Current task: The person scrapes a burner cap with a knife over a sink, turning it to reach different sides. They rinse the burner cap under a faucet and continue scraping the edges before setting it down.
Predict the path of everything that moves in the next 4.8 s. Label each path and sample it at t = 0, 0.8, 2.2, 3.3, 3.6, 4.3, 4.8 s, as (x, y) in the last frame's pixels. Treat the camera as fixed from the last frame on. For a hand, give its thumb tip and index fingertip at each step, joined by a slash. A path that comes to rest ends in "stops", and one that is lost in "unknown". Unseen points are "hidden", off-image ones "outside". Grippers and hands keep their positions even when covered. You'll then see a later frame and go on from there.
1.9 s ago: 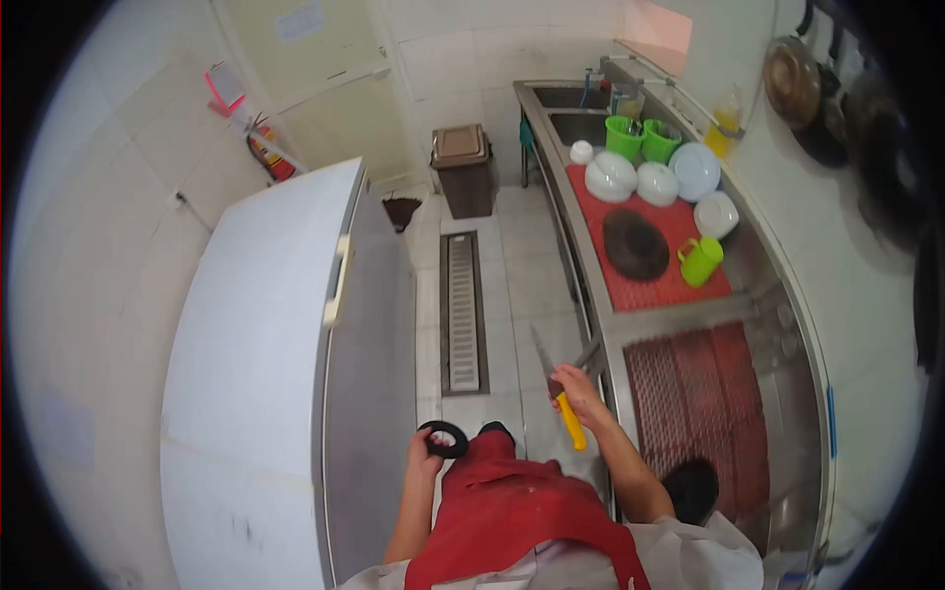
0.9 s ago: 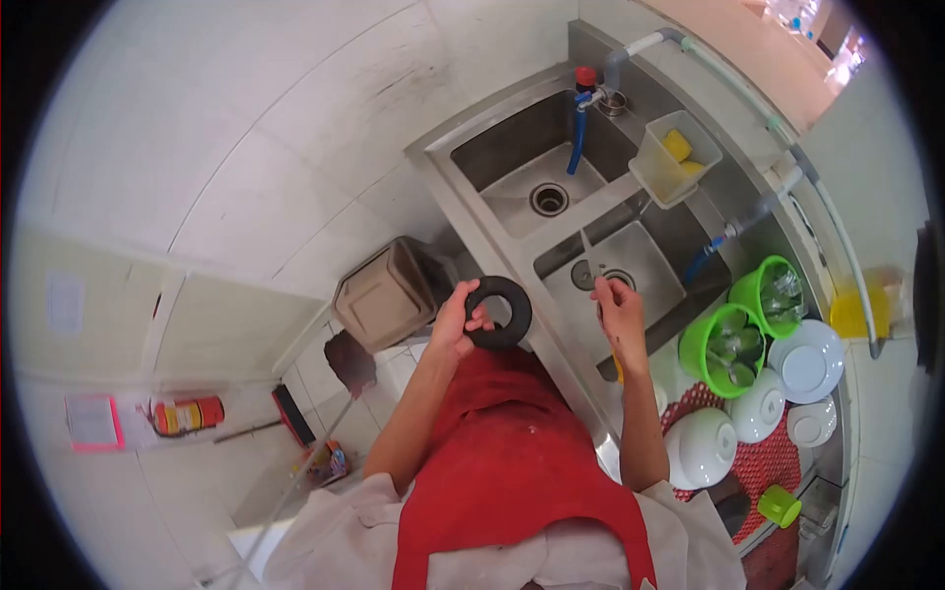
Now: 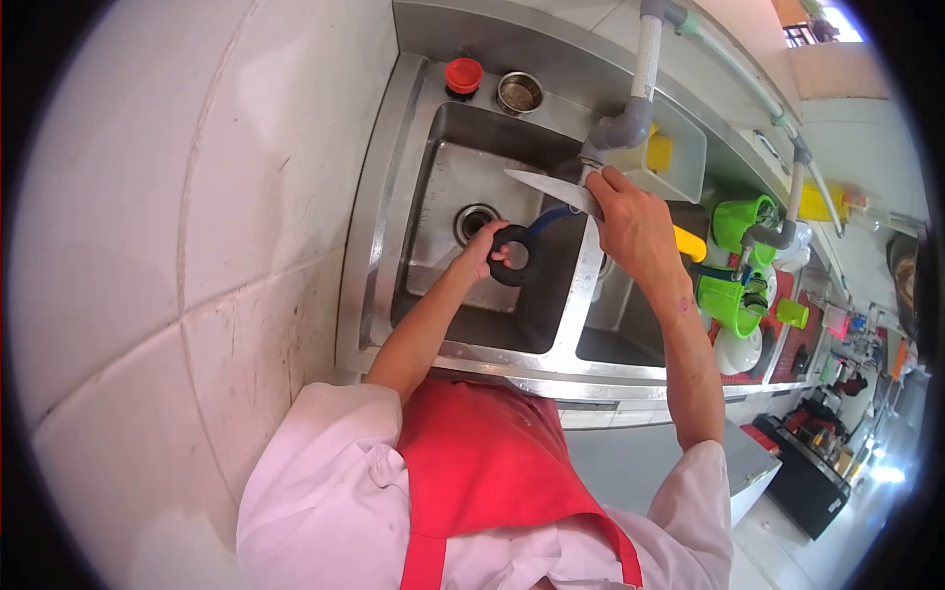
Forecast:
black ring-shaped burner cap: (514, 255) (485, 271) (569, 278) stops
yellow-handled knife: (613, 211) (636, 300) (631, 262) (620, 278) (620, 277) (611, 305) (616, 296)
blue faucet lever: (552, 156) (498, 146) stops
left hand: (505, 218)/(508, 234) (467, 236)/(476, 246) (584, 249)/(574, 256) stops
right hand: (602, 206)/(594, 189) (618, 286)/(622, 288) (615, 266)/(619, 263) (608, 279)/(610, 278) (606, 278)/(609, 278) (597, 304)/(602, 304) (606, 292)/(611, 296)

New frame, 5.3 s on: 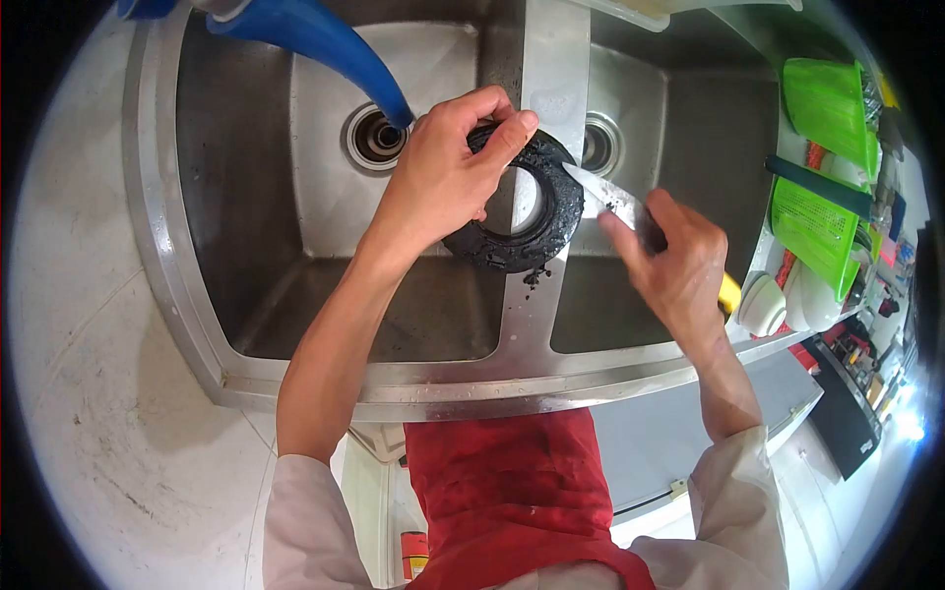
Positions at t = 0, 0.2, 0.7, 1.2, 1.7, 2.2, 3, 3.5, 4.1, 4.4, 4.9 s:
black ring-shaped burner cap: (511, 201) (512, 201) (508, 200) (504, 201) (502, 201) (503, 202) (510, 203) (531, 200) (523, 196) (517, 190) (519, 189)
yellow-handled knife: (651, 229) (645, 197) (647, 183) (655, 185) (646, 210) (644, 235) (633, 262) (620, 296) (633, 271) (621, 303) (615, 326)
left hand: (538, 114)/(513, 146) (538, 118)/(512, 147) (535, 118)/(510, 146) (540, 121)/(509, 145) (538, 121)/(507, 149) (539, 124)/(508, 148) (537, 126)/(509, 150) (524, 114)/(511, 148) (532, 131)/(503, 122) (517, 122)/(489, 127) (498, 119)/(483, 140)
right hand: (603, 222)/(647, 223) (588, 208)/(637, 202) (608, 178)/(631, 179) (607, 191)/(630, 184) (596, 214)/(623, 212) (598, 232)/(618, 234) (580, 258)/(602, 269) (586, 256)/(603, 275) (595, 238)/(612, 254) (593, 268)/(607, 288) (589, 288)/(601, 312)

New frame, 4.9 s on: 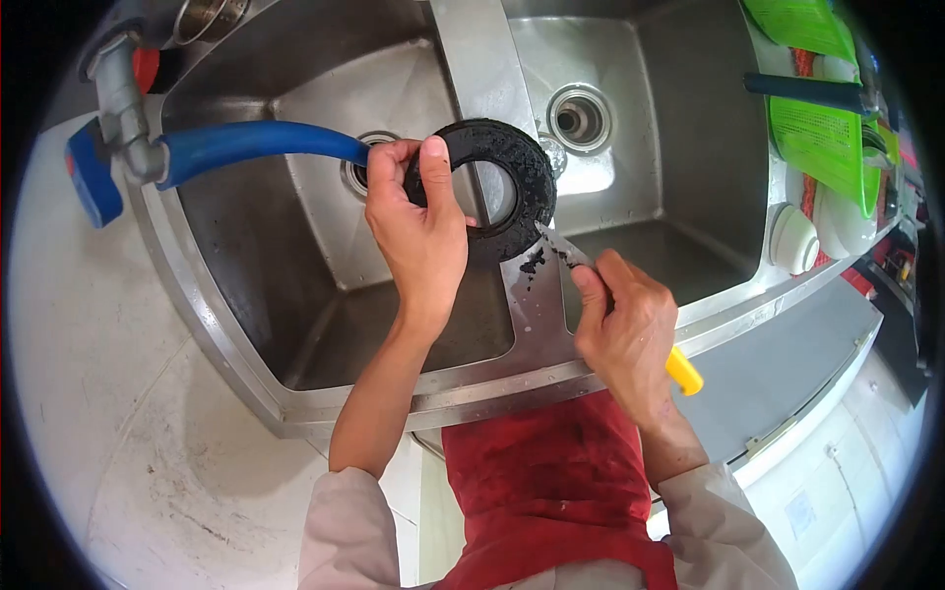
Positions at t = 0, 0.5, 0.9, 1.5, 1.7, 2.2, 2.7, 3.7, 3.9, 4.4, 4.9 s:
black ring-shaped burner cap: (481, 190) (499, 229) (510, 227) (500, 230) (488, 221) (489, 221) (490, 219) (498, 213) (501, 213) (497, 210) (489, 210)
yellow-handled knife: (617, 299) (639, 266) (613, 277) (636, 216) (639, 181) (612, 271) (596, 285) (598, 276) (605, 266) (588, 280) (580, 281)
left hand: (436, 134)/(437, 155) (456, 213)/(423, 181) (491, 193)/(468, 173) (468, 181)/(462, 171) (477, 160)/(464, 157) (471, 165)/(464, 157) (447, 171)/(446, 169) (500, 150)/(466, 168) (502, 154)/(470, 164) (489, 150)/(463, 161) (472, 152)/(449, 168)
right hand: (580, 267)/(601, 288) (582, 230)/(604, 246) (573, 236)/(592, 256) (596, 211)/(622, 215) (581, 188)/(604, 183) (566, 259)/(591, 266) (557, 262)/(574, 277) (555, 257)/(577, 271) (566, 249)/(588, 264) (552, 262)/(569, 278) (546, 262)/(566, 282)

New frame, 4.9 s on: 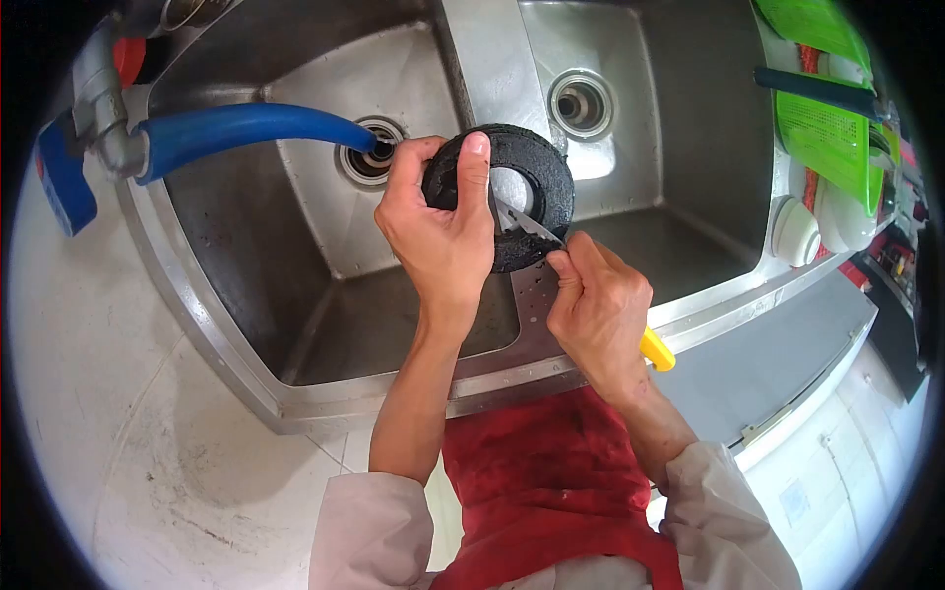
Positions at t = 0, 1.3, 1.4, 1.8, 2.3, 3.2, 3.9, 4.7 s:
black ring-shaped burner cap: (498, 198) (503, 200) (506, 199) (507, 199) (507, 199) (503, 199) (476, 205) (466, 189)
yellow-handled knife: (589, 271) (605, 271) (626, 241) (620, 240) (616, 248) (615, 250) (634, 188) (637, 163)
left hand: (480, 137)/(454, 154) (490, 141)/(469, 148) (493, 142)/(472, 149) (493, 140)/(472, 147) (493, 139)/(472, 147) (488, 136)/(466, 151) (473, 150)/(424, 190) (435, 107)/(421, 152)
right hand: (555, 252)/(575, 272) (575, 252)/(583, 259) (581, 220)/(597, 229) (576, 224)/(596, 234) (573, 236)/(596, 244) (562, 248)/(587, 253) (581, 182)/(609, 184) (586, 178)/(612, 171)

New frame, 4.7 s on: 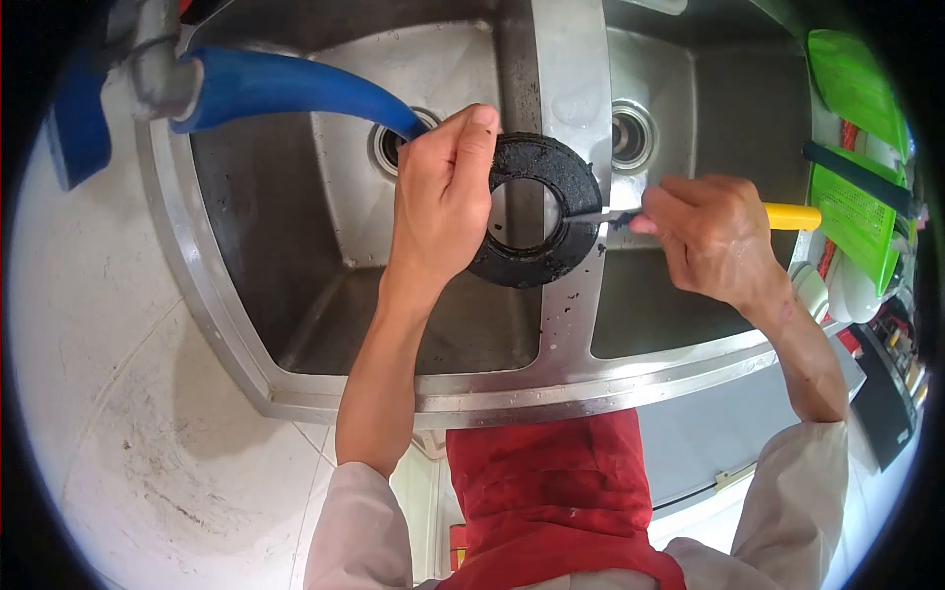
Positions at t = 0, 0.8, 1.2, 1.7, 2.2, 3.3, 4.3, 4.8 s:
black ring-shaped burner cap: (524, 209) (547, 256) (579, 248) (594, 234) (585, 235) (586, 243) (585, 239) (587, 235)
yellow-handled knife: (690, 217) (718, 271) (665, 319) (645, 305) (676, 297) (704, 271) (679, 302) (676, 313)
left hand: (511, 118)/(483, 160) (505, 222)/(492, 175) (539, 216)/(528, 233) (533, 181)/(521, 242) (521, 181)/(523, 239) (567, 171)/(541, 159) (556, 175)/(562, 166) (552, 177)/(557, 168)
right hand: (639, 221)/(665, 219) (647, 244)/(671, 247) (635, 277)/(651, 305) (605, 272)/(626, 295) (618, 286)/(638, 288) (659, 263)/(686, 272) (655, 267)/(669, 293) (654, 282)/(666, 311)

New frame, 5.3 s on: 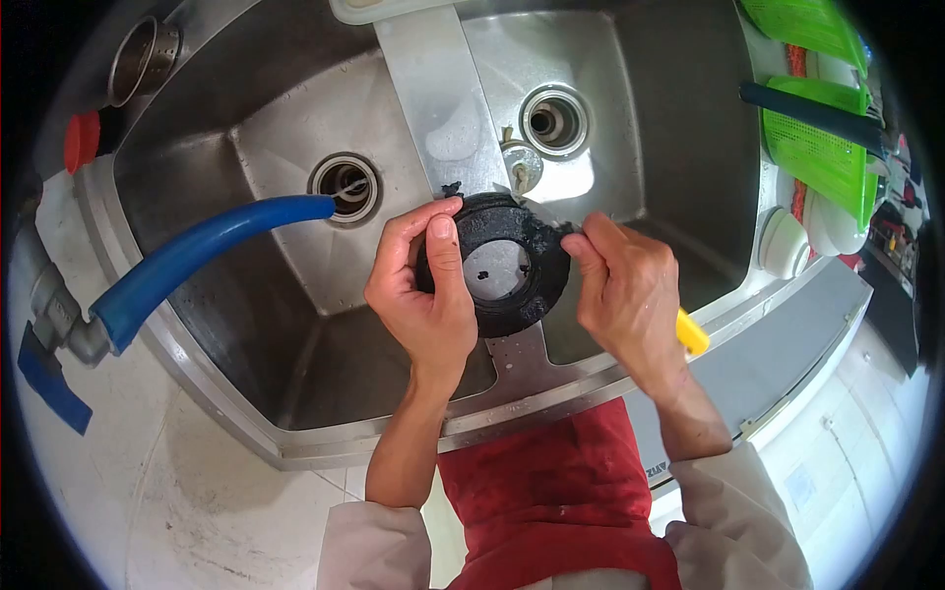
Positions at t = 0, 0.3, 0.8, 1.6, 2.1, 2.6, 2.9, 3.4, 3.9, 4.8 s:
black ring-shaped burner cap: (495, 265) (493, 267) (489, 272) (491, 275) (494, 280) (496, 274) (495, 273) (494, 271) (495, 273) (482, 283)
yellow-handled knife: (613, 265) (635, 235) (622, 252) (621, 275) (616, 270) (619, 292) (625, 288) (634, 285) (607, 281) (640, 172)
right hand: (569, 243)/(597, 261) (582, 225)/(610, 232) (569, 236)/(597, 243) (570, 256)/(600, 274) (565, 261)/(596, 276) (583, 271)/(610, 292) (588, 267)/(612, 288) (597, 253)/(620, 273) (574, 257)/(593, 279) (561, 208)/(599, 186)

